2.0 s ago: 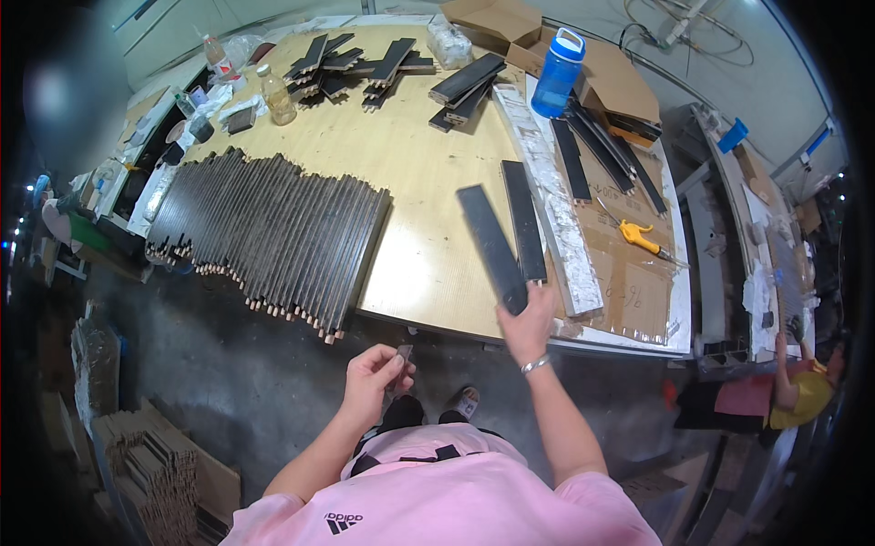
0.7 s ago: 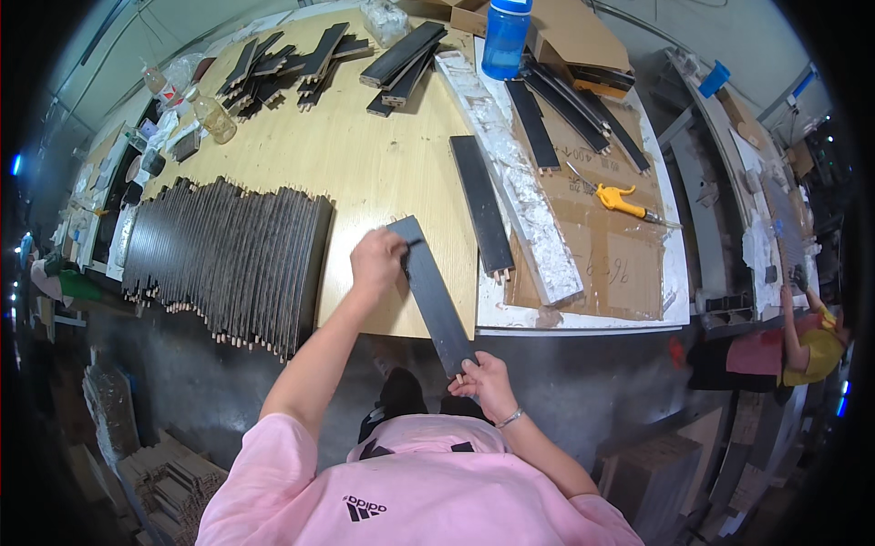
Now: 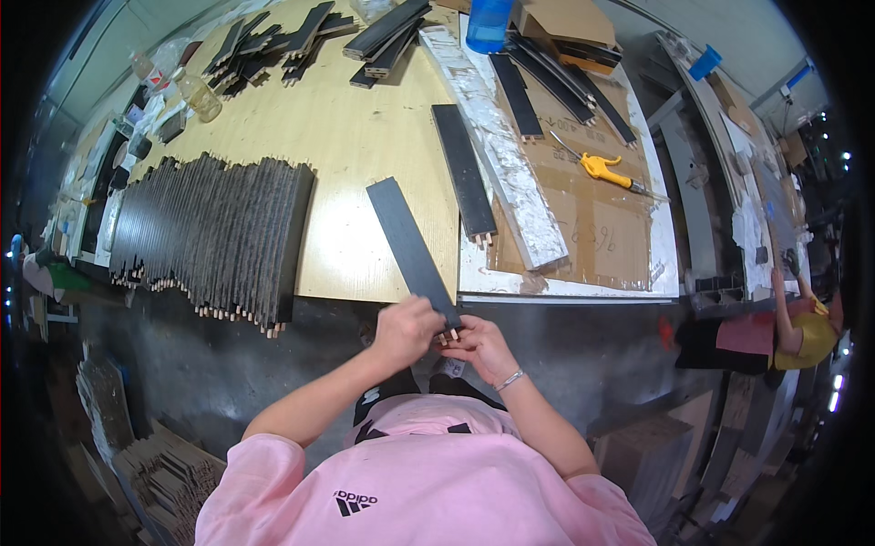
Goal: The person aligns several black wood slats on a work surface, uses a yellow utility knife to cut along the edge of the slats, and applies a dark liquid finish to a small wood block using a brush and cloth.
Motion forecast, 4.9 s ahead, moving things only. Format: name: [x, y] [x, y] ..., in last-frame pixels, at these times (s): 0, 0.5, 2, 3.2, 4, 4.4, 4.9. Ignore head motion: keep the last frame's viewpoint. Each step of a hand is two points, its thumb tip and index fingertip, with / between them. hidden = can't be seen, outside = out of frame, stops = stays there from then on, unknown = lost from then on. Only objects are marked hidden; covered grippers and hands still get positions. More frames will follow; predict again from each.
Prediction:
black wood slat with dowels: [412, 257] [413, 252] [416, 261] [425, 273] [339, 244] [310, 247] [311, 238]
small metal knife blade: hidden hidden [384, 254] [469, 364] [345, 345] [317, 342] [319, 311]
left hand: [431, 315]/[433, 313] [439, 332]/[446, 327] [376, 272]/[373, 269] [444, 357]/[447, 356] [342, 364]/[338, 362] [315, 359]/[311, 359] [314, 328]/[311, 327]
right hand: [461, 339]/[447, 323] [434, 250]/[438, 244] [444, 336]/[442, 322] [495, 309]/[440, 323] [351, 306]/[363, 299] [420, 239]/[432, 208] [312, 269]/[343, 231]

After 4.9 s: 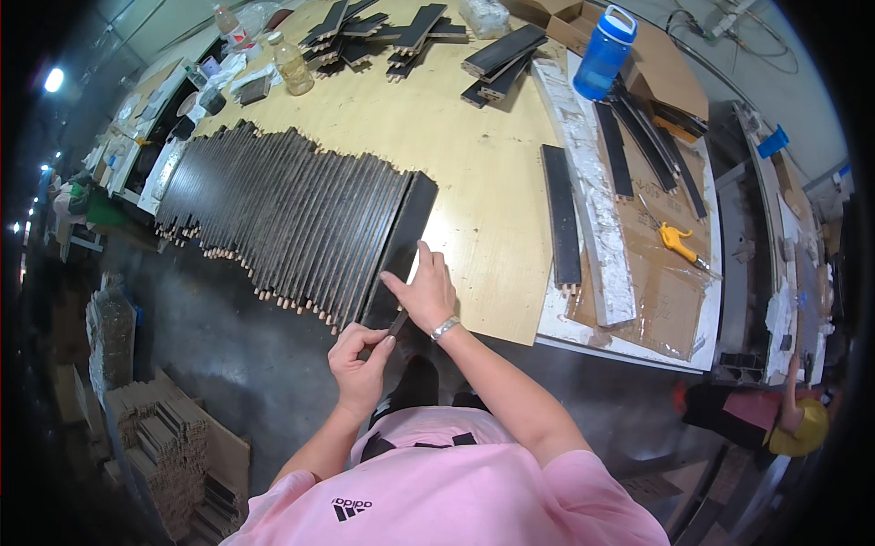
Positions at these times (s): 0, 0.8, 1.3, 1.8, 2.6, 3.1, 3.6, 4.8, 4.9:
black wood slat with dowels: [402, 248] [419, 257] [422, 268] [419, 265] [430, 272] [397, 253] stops
black wood slat with dowels: [561, 214] [561, 214] [561, 214] [561, 214] [561, 214] [561, 214] [562, 211] [500, 270] [498, 268]
black wood slat with dowels: [381, 247] [381, 247] [381, 247] [395, 254] [409, 272] [385, 251] [386, 248] hidden hidden
small metal knife blade: [396, 324] [396, 327] [410, 328] [380, 342] [402, 351] [353, 345] [372, 330] [488, 192] hidden
left hand: [388, 340]/[385, 338] [388, 337]/[385, 335] [402, 339]/[402, 333] [374, 354]/[374, 352] [396, 359]/[400, 364] [351, 357]/[354, 358] [367, 340]/[369, 341] [477, 201]/[478, 202] [482, 249]/[483, 251]
right hand: [390, 277]/[427, 246] [419, 271]/[433, 244] [426, 282]/[435, 257] [413, 276]/[434, 251] [406, 278]/[430, 262] [391, 250]/[415, 237] [540, 256]/[565, 236] [488, 347]/[522, 323] [488, 346]/[522, 324]

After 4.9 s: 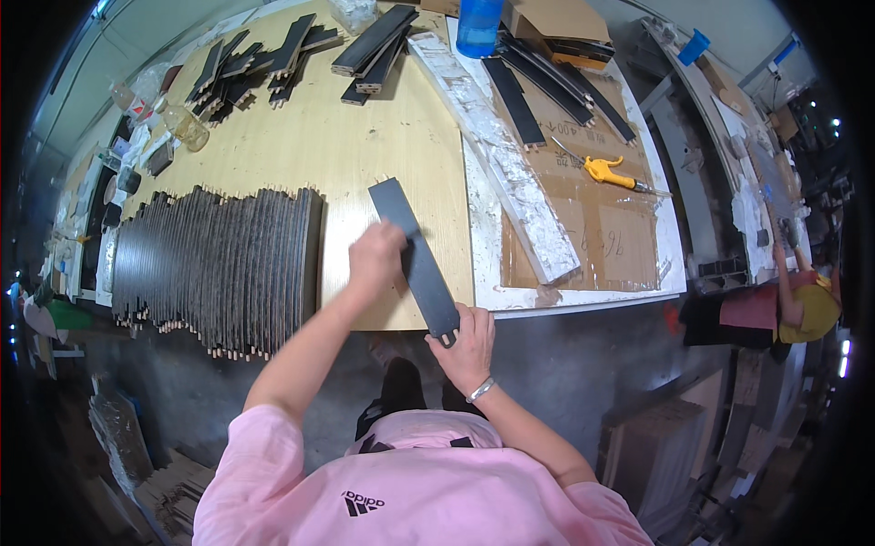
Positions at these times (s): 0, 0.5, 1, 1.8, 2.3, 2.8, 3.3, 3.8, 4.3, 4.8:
black wood slat with dowels: [416, 259] [417, 257] [416, 257] [429, 276] [438, 285] [437, 283] [443, 303] [442, 304] [439, 304] [437, 328]
small metal knife blade: hidden hidden hidden [373, 170] hidden hidden hidden [381, 207] [371, 226] [371, 226]
left hand: [396, 245]/[398, 246] [415, 273]/[416, 274] [448, 350]/[447, 351] [366, 184]/[362, 184] [424, 283]/[428, 283] [440, 336]/[443, 335] [418, 250]/[414, 247] [376, 221]/[372, 219] [444, 336]/[439, 313] [416, 377]/[416, 346]
right hand: [434, 338]/[459, 307] [437, 338]/[464, 322] [495, 348]/[514, 335] [450, 355]/[454, 339] [472, 340]/[446, 342] [498, 320]/[446, 334] [473, 352]/[458, 352] [460, 371]/[453, 354] [438, 390]/[431, 380] [467, 332]/[484, 295]

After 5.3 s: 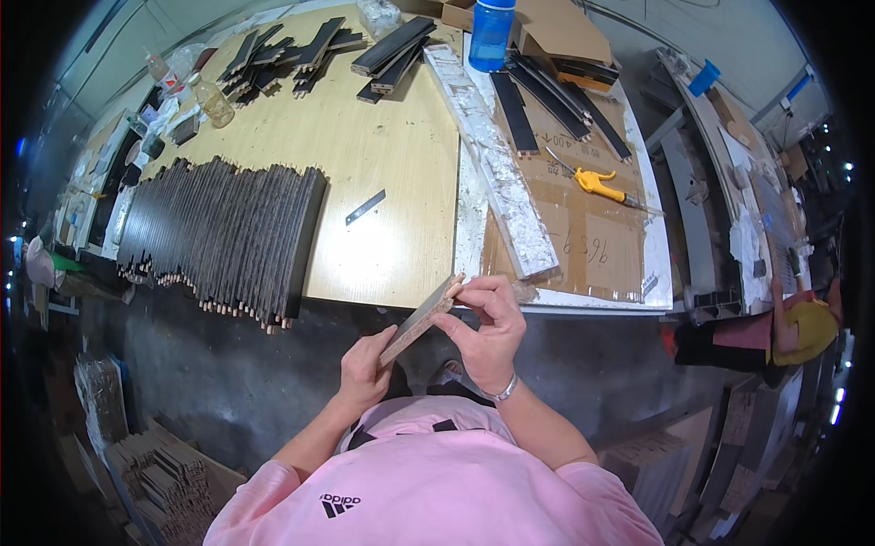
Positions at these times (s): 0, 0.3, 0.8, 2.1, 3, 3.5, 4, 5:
black wood slat with dowels: [417, 324] [426, 326] [426, 332] [348, 272] [311, 244] [312, 260] [325, 265] hidden
small metal knife blade: [365, 206] [365, 206] [365, 206] hidden [373, 194] [379, 143] stops
row of black wood slats: [216, 233] [216, 233] [216, 233] [216, 233] [216, 233] [216, 233] [213, 238] [238, 214]
left hand: [390, 359]/[394, 330] [400, 371]/[405, 344] [410, 377]/[410, 355] [356, 302]/[334, 264] [316, 294]/[308, 257] [312, 323]/[258, 305] [328, 314]/[268, 324] [229, 386]/[225, 389]
right hand: [437, 316]/[455, 299] [454, 313]/[468, 305] [461, 301]/[466, 273] [353, 217]/[369, 185] [381, 197]/[382, 190] [309, 184]/[306, 167] [307, 184]/[305, 171] [277, 220]/[262, 192]

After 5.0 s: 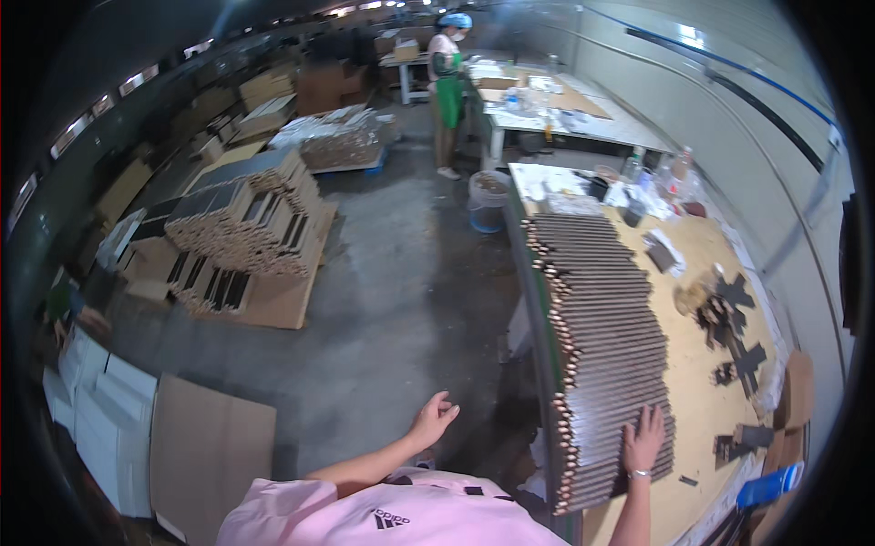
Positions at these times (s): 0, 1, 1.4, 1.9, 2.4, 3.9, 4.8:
row of black wood slats: [602, 341] [602, 341] [589, 335] [585, 344] [588, 356] stops
left hand: [462, 412]/[449, 395] [508, 270]/[503, 265] [532, 227]/[523, 220] [538, 235]/[531, 229] [543, 244]/[536, 238] [560, 277]/[574, 251] [548, 292]/[566, 267]
right hand: [628, 430]/[649, 407] [611, 248]/[621, 243] [605, 232]/[611, 229] [603, 229]/[608, 234] [609, 238]/[614, 244] [588, 239]/[607, 231] [606, 256]/[624, 251]

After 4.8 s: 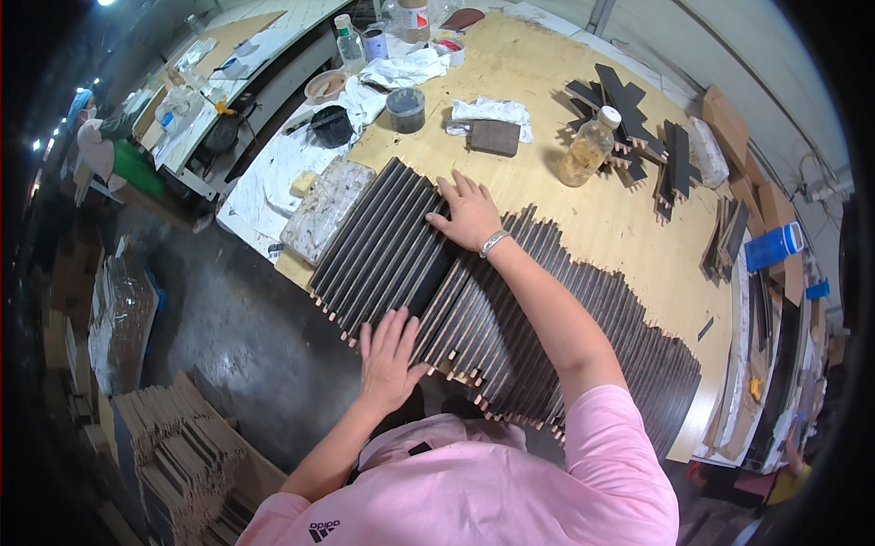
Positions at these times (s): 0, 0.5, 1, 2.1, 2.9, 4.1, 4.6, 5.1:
row of black wood slats: [499, 307] [521, 319] [533, 332] [508, 313] [502, 314] [525, 329] [527, 322] [544, 331]
left hand: [425, 366]/[410, 319] [428, 381]/[423, 330] [461, 365]/[467, 311] [374, 343]/[378, 334] [325, 306]/[337, 294] [541, 388]/[527, 341] [535, 377]/[520, 333] [532, 368]/[524, 324]
right hand: [430, 218]/[443, 182] [407, 235]/[420, 189] [446, 252]/[457, 207] [475, 208]/[487, 177] [439, 205]/[446, 171] unknown

